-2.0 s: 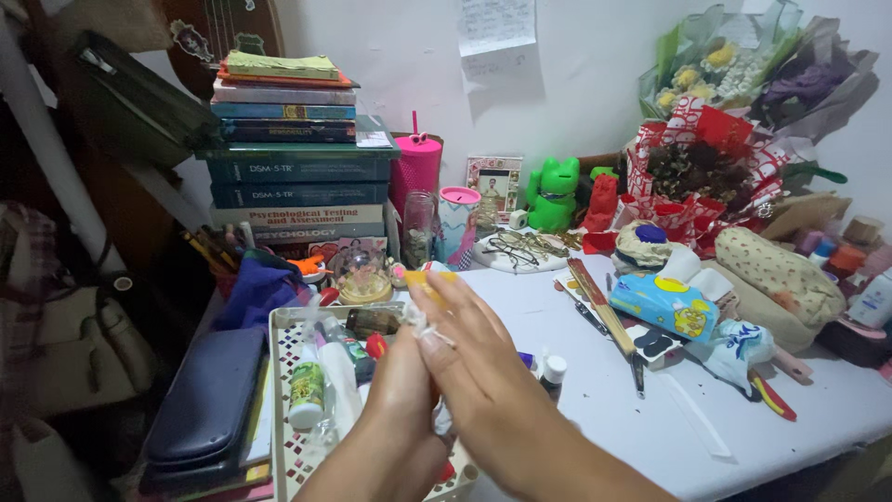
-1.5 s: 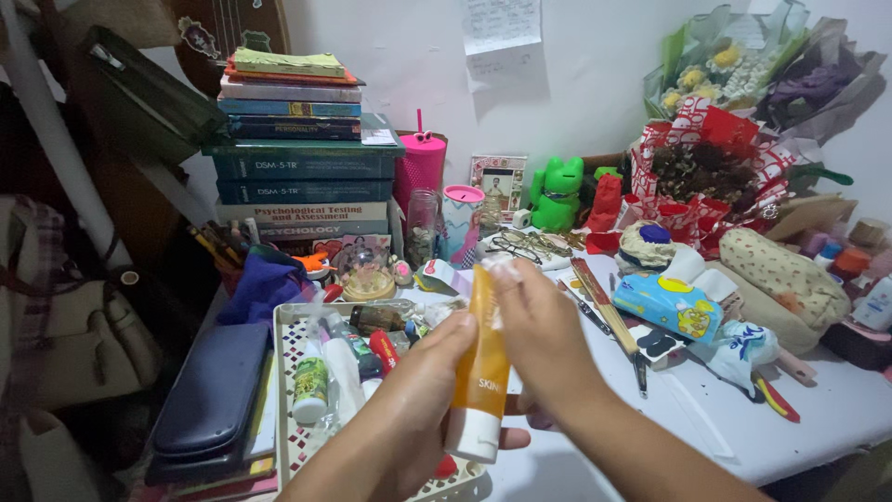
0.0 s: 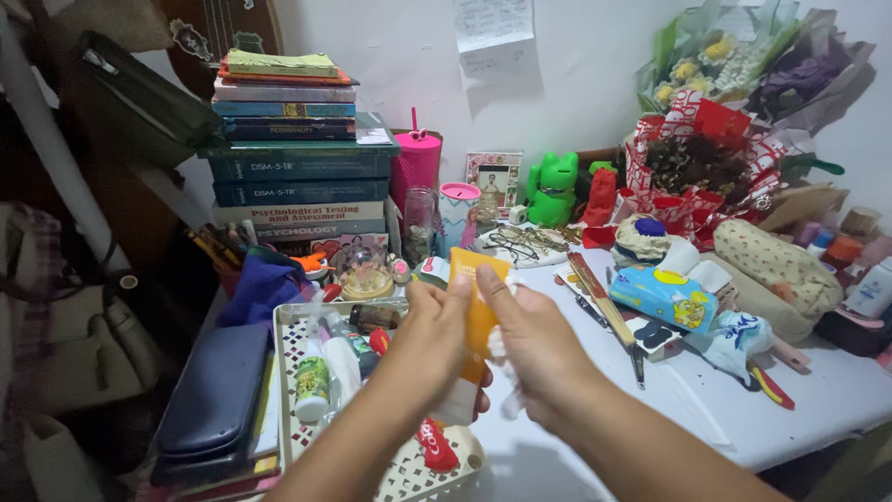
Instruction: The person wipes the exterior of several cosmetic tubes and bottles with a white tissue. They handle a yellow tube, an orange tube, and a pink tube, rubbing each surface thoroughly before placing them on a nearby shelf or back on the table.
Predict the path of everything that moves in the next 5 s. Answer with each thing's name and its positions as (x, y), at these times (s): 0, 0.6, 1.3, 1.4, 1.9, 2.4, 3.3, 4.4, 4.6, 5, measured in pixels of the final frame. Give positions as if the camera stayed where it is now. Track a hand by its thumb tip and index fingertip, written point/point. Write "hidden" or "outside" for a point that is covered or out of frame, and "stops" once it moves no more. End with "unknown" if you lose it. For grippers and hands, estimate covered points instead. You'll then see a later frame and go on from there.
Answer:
orange tube with white cap: (471, 332) (442, 283) (455, 309) (462, 308) (428, 332) (460, 305) (494, 286) (412, 263) (393, 282) (425, 342)
crumpled white tissue: (502, 349) (444, 262) (427, 266) (425, 267) (409, 271) (519, 282) (521, 334) (468, 345) (489, 300) (443, 298)
left hand: (460, 275)/(450, 308) (449, 242)/(474, 242) (465, 260)/(487, 263) (451, 260)/(472, 278) (425, 236)/(466, 258) (428, 271)/(470, 296) (477, 254)/(509, 311) (455, 258)/(479, 276) (405, 265)/(457, 285) (359, 300)/(427, 296)
right hand: (487, 269)/(463, 305) (457, 271)/(433, 226) (452, 261)/(418, 245) (462, 252)/(430, 234) (425, 288)/(388, 240) (532, 228)/(493, 246) (527, 216)/(469, 248) (462, 335)/(436, 292) (497, 299)/(478, 263) (470, 321)/(452, 273)

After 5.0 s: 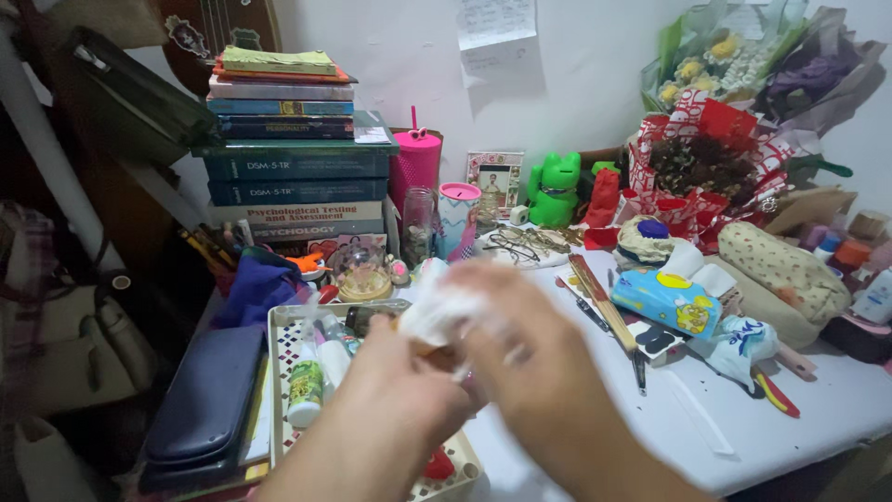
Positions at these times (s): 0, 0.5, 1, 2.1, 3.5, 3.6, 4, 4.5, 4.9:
orange tube with white cap: (425, 351) (407, 328) (393, 325) (421, 322) (428, 340) (422, 336) (420, 329) (398, 334) (398, 329)
crumpled white tissue: (443, 310) (446, 335) (491, 346) (486, 337) (507, 369) (488, 361) (493, 356) (475, 359) (475, 357)
left hand: (358, 308)/(427, 305) (354, 320)/(417, 306) (400, 304)/(458, 303) (418, 307)/(464, 295) (421, 336)/(463, 326) (425, 329)/(473, 317) (449, 319)/(471, 314) (415, 309)/(475, 299) (413, 311)/(471, 306)
right hand: (471, 333)/(453, 284) (483, 377)/(445, 323) (492, 329)/(492, 314) (486, 332)/(488, 307) (503, 345)/(497, 325) (488, 361)/(482, 340) (502, 352)/(487, 331) (494, 352)/(481, 331) (495, 350)/(479, 328)

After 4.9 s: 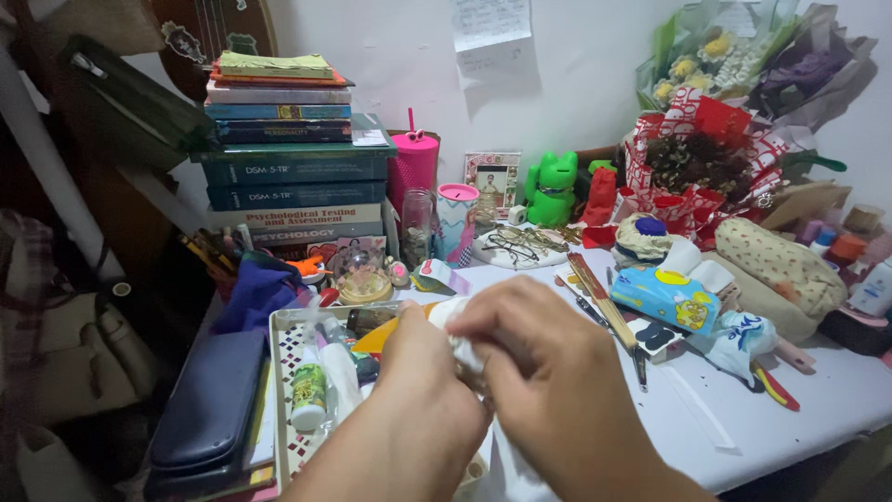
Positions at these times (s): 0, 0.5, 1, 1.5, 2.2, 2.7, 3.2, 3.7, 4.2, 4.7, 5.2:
orange tube with white cap: (393, 329) (400, 297) (417, 299) (443, 298) (465, 299) (453, 307) (472, 313) (486, 331) (480, 327) (473, 343) (438, 320)
crumpled white tissue: (470, 356) (499, 350) (511, 351) (499, 411) (477, 346) (459, 366) (471, 368) (475, 317) (470, 334) (469, 311) (447, 386)
left hand: (408, 311)/(466, 304) (433, 278)/(464, 282) (439, 287)/(461, 298) (427, 252)/(473, 291) (448, 290)/(496, 293) (430, 291)/(475, 301) (445, 302)/(487, 311) (429, 256)/(515, 320) (451, 283)/(496, 315) (449, 283)/(487, 319) (391, 270)/(451, 307)
right hand: (490, 348)/(473, 326) (498, 337)/(495, 316) (494, 323)/(499, 309) (488, 344)/(467, 348) (488, 337)/(487, 324) (475, 365)/(471, 351) (496, 367)/(492, 343) (494, 331)/(495, 313) (495, 341)/(492, 317) (491, 323)/(492, 309) (471, 400)/(461, 376)

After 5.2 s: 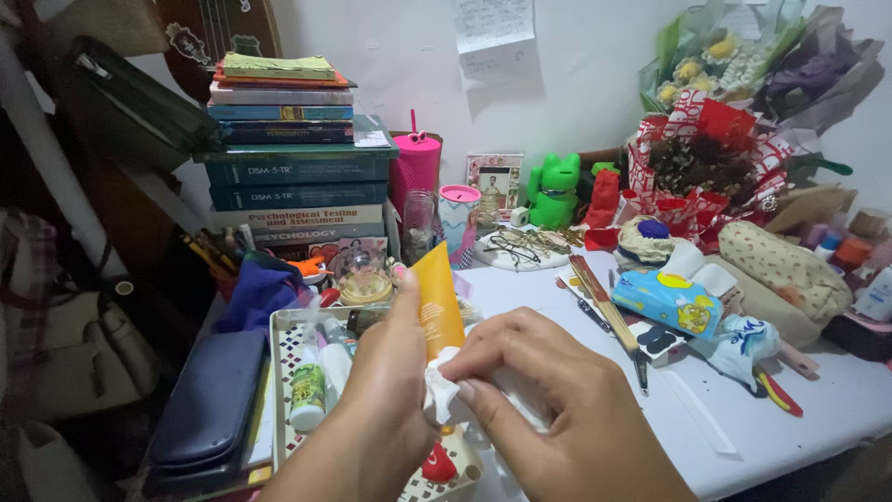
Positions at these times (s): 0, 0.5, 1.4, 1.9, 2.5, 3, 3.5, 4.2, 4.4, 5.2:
orange tube with white cap: (440, 321) (425, 322) (475, 360) (462, 340) (462, 346) (464, 363) (459, 348) (447, 321) (449, 325) (455, 305)
crumpled white tissue: (449, 386) (502, 405) (466, 322) (467, 347) (474, 351) (468, 353) (475, 378) (461, 344) (461, 335) (461, 274)
left hand: (394, 270)/(454, 308) (373, 266)/(446, 276) (428, 260)/(492, 289) (430, 259)/(482, 293) (431, 268)/(482, 297) (429, 281)/(486, 299) (432, 284)/(477, 314) (430, 254)/(479, 285) (431, 258)/(476, 290) (427, 233)/(479, 265)
right hand: (473, 400)/(462, 377) (496, 366)/(486, 350) (486, 328)/(482, 310) (489, 352)/(479, 331) (490, 350)/(480, 335) (483, 353)/(470, 332) (493, 375)/(483, 342) (472, 344)/(464, 318) (473, 344)/(468, 319) (471, 284)/(463, 260)

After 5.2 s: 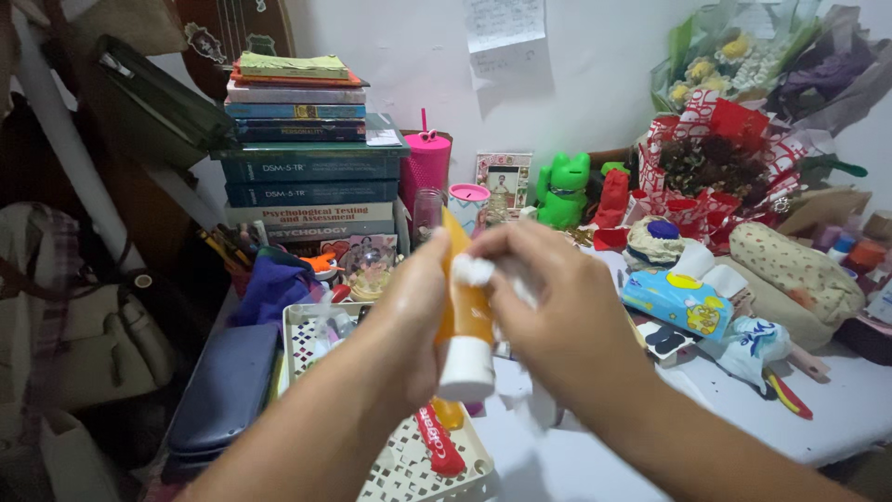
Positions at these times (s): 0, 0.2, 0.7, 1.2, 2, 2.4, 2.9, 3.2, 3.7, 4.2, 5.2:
orange tube with white cap: (467, 304) (465, 314) (488, 344) (625, 365) outside outside outside outside outside outside hidden
crumpled white tissue: (475, 272) (465, 293) (499, 263) (689, 361) outside outside outside outside outside outside (719, 436)
left hand: (440, 232)/(492, 265) (443, 234)/(497, 267) (459, 267)/(506, 296) (627, 286)/(652, 321) outside outside outside outside outside outside (621, 343)/(637, 365)
right hand: (485, 282)/(477, 259) (484, 293)/(482, 274) (502, 269)/(498, 256) (681, 311)/(673, 295) outside outside outside outside outside outside (708, 346)/(686, 367)

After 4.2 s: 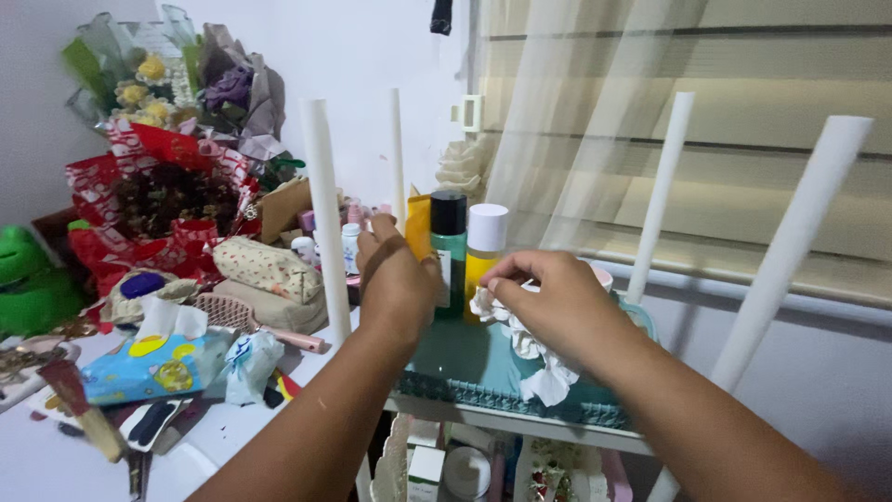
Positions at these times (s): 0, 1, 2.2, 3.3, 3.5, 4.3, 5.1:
crumpled white tissue: (527, 344) outside outside (83, 487) (106, 427) outside outside
left hand: (429, 259)/(391, 222) outside outside outside outside outside outside
right hand: (493, 287)/(491, 286) outside outside (46, 475)/(50, 469) (44, 447)/(60, 434) outside outside

